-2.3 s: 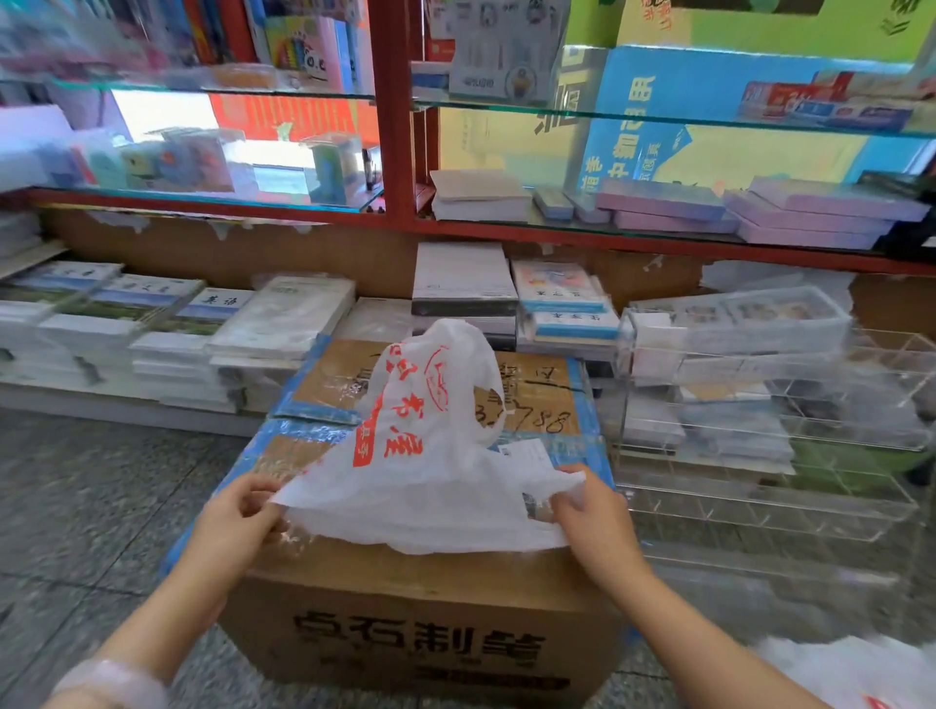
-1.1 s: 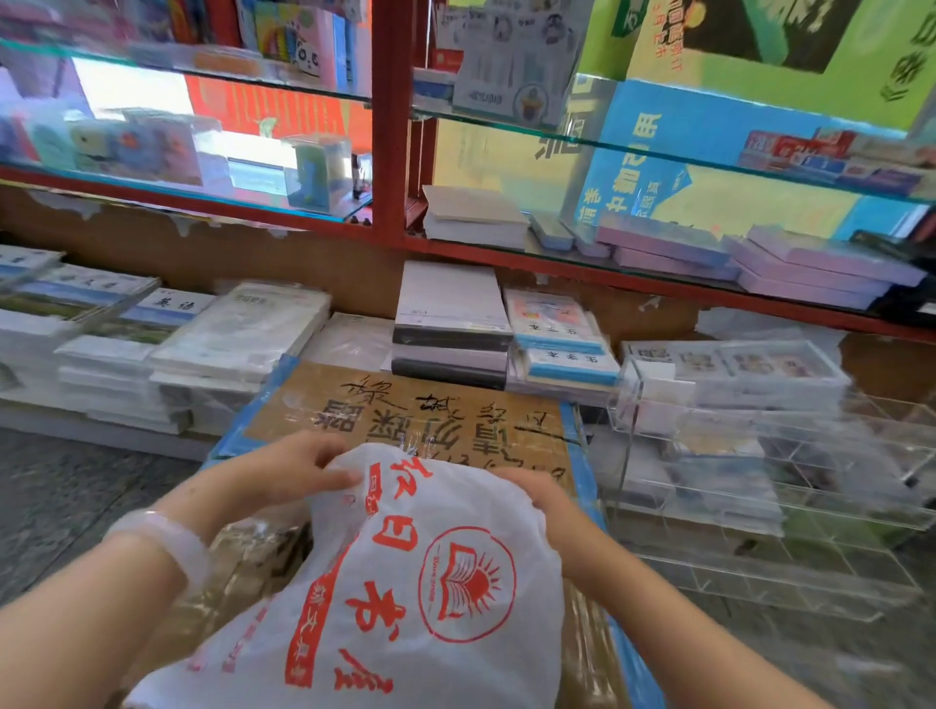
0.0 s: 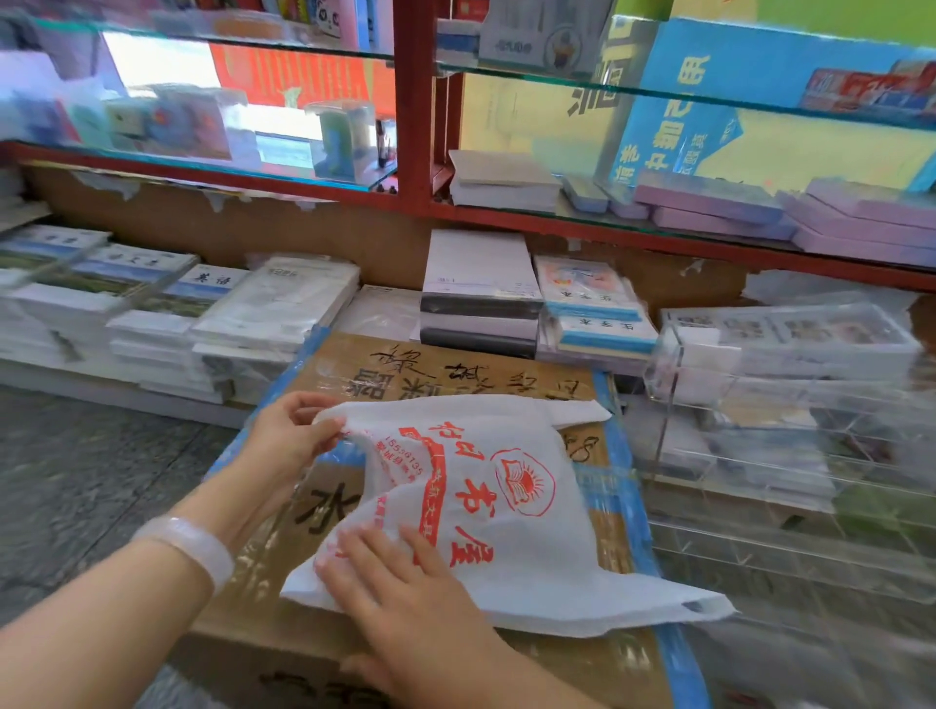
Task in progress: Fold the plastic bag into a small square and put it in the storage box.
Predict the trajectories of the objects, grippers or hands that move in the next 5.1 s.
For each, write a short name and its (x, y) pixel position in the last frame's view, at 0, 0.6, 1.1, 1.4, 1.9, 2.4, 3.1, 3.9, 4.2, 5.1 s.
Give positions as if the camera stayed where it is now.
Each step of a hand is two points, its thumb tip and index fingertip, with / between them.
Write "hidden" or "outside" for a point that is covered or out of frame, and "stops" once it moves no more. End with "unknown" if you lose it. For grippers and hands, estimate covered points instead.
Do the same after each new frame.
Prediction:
white plastic bag with red print: (475, 512) (472, 544) (435, 566) (431, 572) (444, 580) (435, 484) (429, 520) (432, 527) (416, 515) (405, 532)
left hand: (341, 417)/(341, 402) (319, 417)/(341, 408) (358, 514)/(330, 460) (369, 452)/(354, 405) (368, 469)/(338, 420) (377, 412)/(357, 362) (299, 656)/(290, 565) (254, 540)/(260, 559) (260, 516)/(261, 525) (248, 492)/(227, 471)
right hand: (352, 643)/(328, 566) (404, 685)/(378, 642) (517, 577)/(477, 503) (437, 472)/(438, 430) (589, 465)/(594, 429) (502, 465)/(491, 419) (585, 639)/(584, 567) (632, 533)/(637, 549) (591, 440)/(605, 428) (415, 528)/(398, 476)

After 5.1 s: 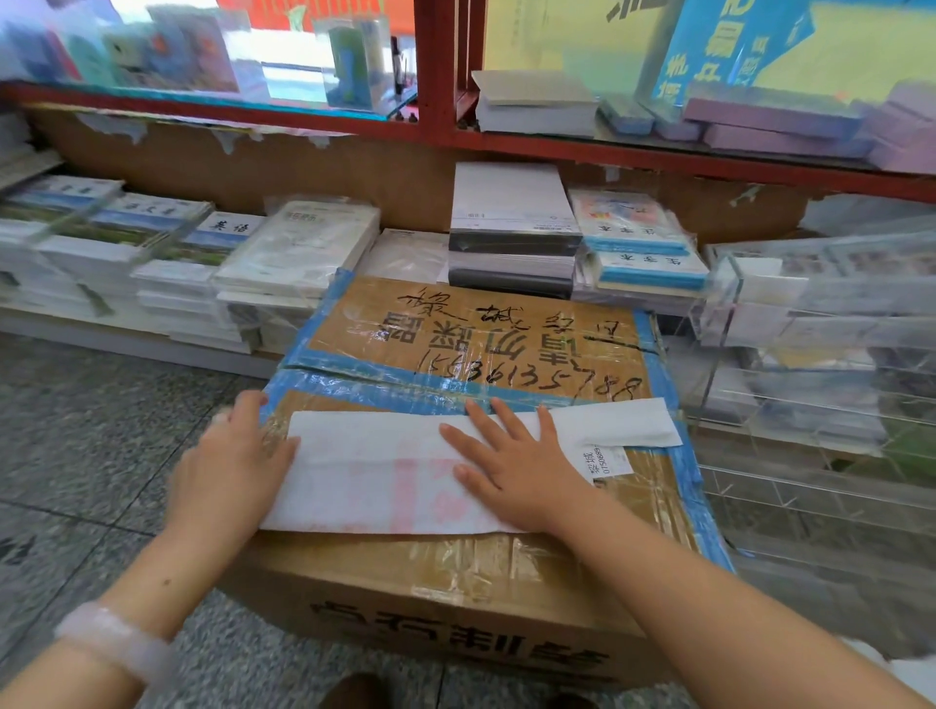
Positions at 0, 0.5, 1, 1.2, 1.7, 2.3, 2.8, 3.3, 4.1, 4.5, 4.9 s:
white plastic bag with red print: (446, 472) (462, 474) (487, 507) (485, 507) (468, 461) (475, 456) (484, 450) (475, 460) (477, 569) (500, 559) (499, 523)
left hand: (287, 433)/(265, 413) (385, 455)/(371, 392) (381, 491)/(359, 426) (380, 527)/(381, 505) (336, 460)/(338, 469) (320, 444)/(316, 457) (453, 440)/(450, 393) (353, 440)/(339, 396) (406, 591)/(418, 607) (470, 544)/(495, 501) (447, 516)/(440, 528)
right hand: (459, 467)/(436, 418) (537, 461)/(516, 408) (615, 488)/(604, 428) (586, 568)/(572, 526) (584, 447)/(598, 468) (496, 452)/(486, 401) (436, 488)/(425, 441) (542, 473)/(529, 414) (489, 597)/(478, 510) (496, 529)/(486, 519) (511, 521)/(491, 544)

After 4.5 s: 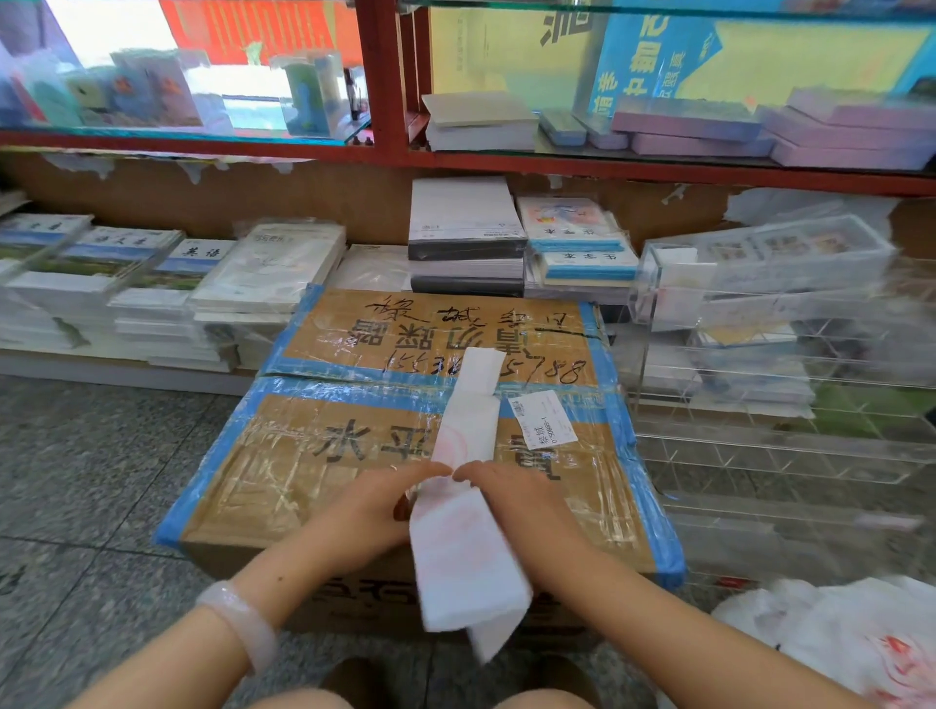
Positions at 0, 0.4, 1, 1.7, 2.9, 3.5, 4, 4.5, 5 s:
white plastic bag with red print: (462, 519) (460, 489) (478, 458) (457, 492) (429, 487) (436, 483) (435, 467) (409, 500) (410, 458)
left hand: (437, 510)/(456, 471) (416, 490)/(410, 500) (427, 459)/(423, 474) (436, 460)/(416, 478) (402, 569)/(405, 504) (395, 555)/(403, 496) (338, 481)/(351, 480) (382, 547)/(382, 541) (397, 487)/(409, 479)
right hand: (456, 493)/(449, 487) (468, 484)/(453, 506) (529, 409)/(550, 432) (465, 480)/(441, 434) (462, 473)/(449, 434) (489, 466)/(472, 418) (547, 393)/(538, 358) (428, 515)/(408, 461) (419, 480)/(414, 476)

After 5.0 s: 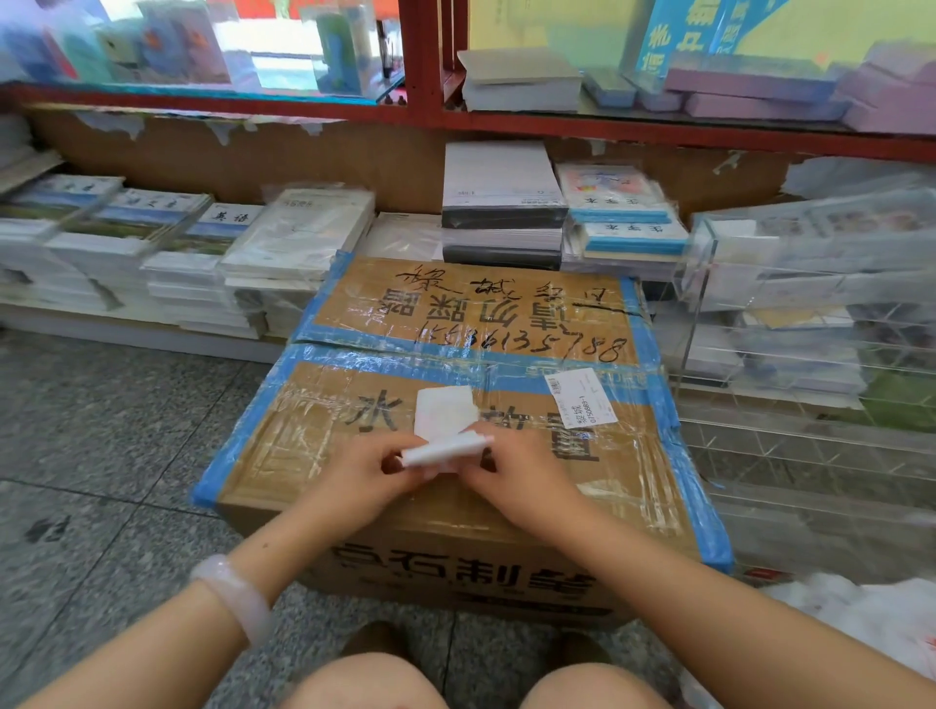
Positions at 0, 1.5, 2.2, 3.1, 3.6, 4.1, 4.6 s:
white plastic bag with red print: (445, 431) (451, 458) (417, 516) (874, 172) (776, 177) (837, 161) (855, 175)
left hand: (430, 460)/(444, 452) (441, 538)/(451, 469) (429, 522)/(442, 500) (639, 391)/(672, 380) (622, 386)/(634, 370) (747, 192)/(750, 198) (746, 209)/(760, 211)
right hand: (453, 453)/(448, 450) (473, 430)/(463, 390) (450, 484)/(449, 437) (920, 161)/outside (810, 152)/(803, 165) (879, 139)/(881, 162) (893, 161)/(891, 182)

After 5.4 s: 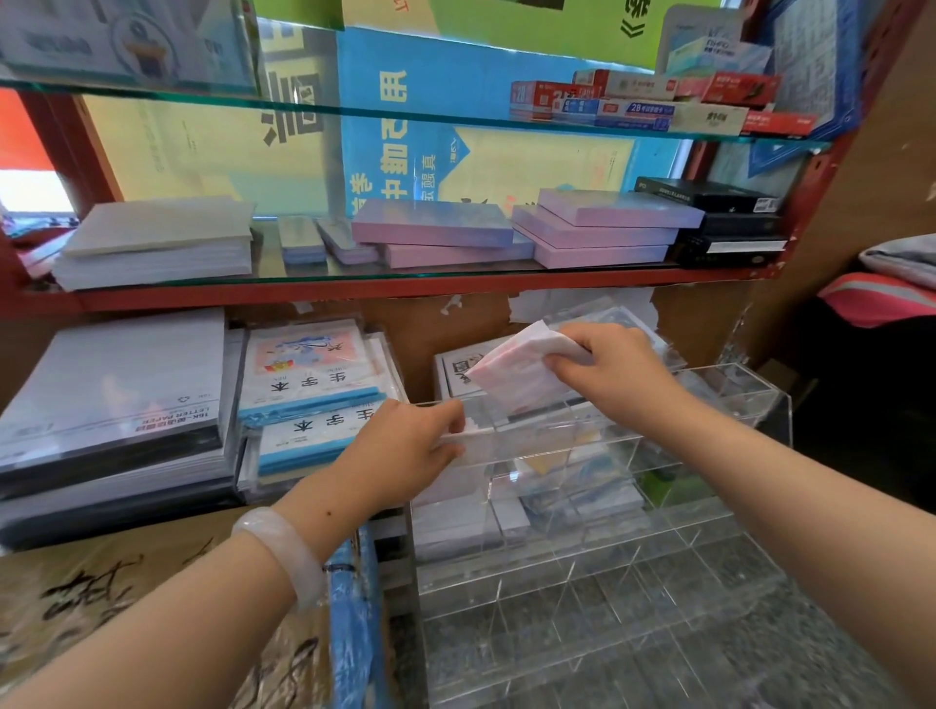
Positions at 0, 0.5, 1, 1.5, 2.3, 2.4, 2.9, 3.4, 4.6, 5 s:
white plastic bag with red print: (524, 371) (534, 331) (479, 374) (435, 385) (475, 444) (480, 427) (442, 394) (433, 424) (452, 469) (452, 469)
small folded white plastic bag: (461, 460) (401, 345) (446, 447) (408, 414) (473, 504) (474, 491) (439, 408) (432, 433) hidden hidden
left hand: (468, 430)/(462, 422) (357, 351)/(363, 341) (419, 380)/(428, 362) (403, 393)/(417, 386) (461, 460)/(467, 425) (457, 470)/(456, 431) (310, 464)/(325, 449) (432, 444)/(424, 384) unknown
right hand: (545, 347)/(536, 357) (557, 326)/(540, 317) (501, 363)/(485, 355) (490, 400)/(481, 389) (494, 427)/(485, 416) (494, 419)/(491, 406) (475, 395)/(466, 392) (461, 417)/(448, 421) outside outside

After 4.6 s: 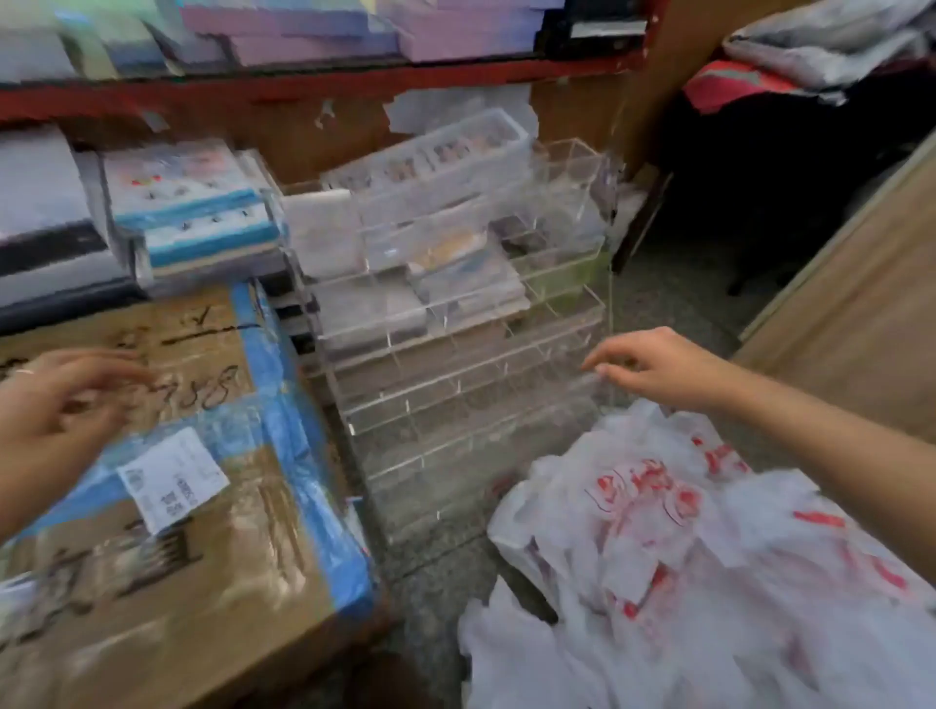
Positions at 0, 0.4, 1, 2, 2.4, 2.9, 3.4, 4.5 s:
crumpled white plastic bag: (519, 658) (519, 658) outside outside outside outside outside outside
right hand: (600, 382)/(583, 380) (617, 555)/(607, 546) (544, 567)/(518, 565) outside/(0, 351) outside (72, 560)/(63, 571) (125, 409)/(85, 421) (228, 386)/(230, 302)

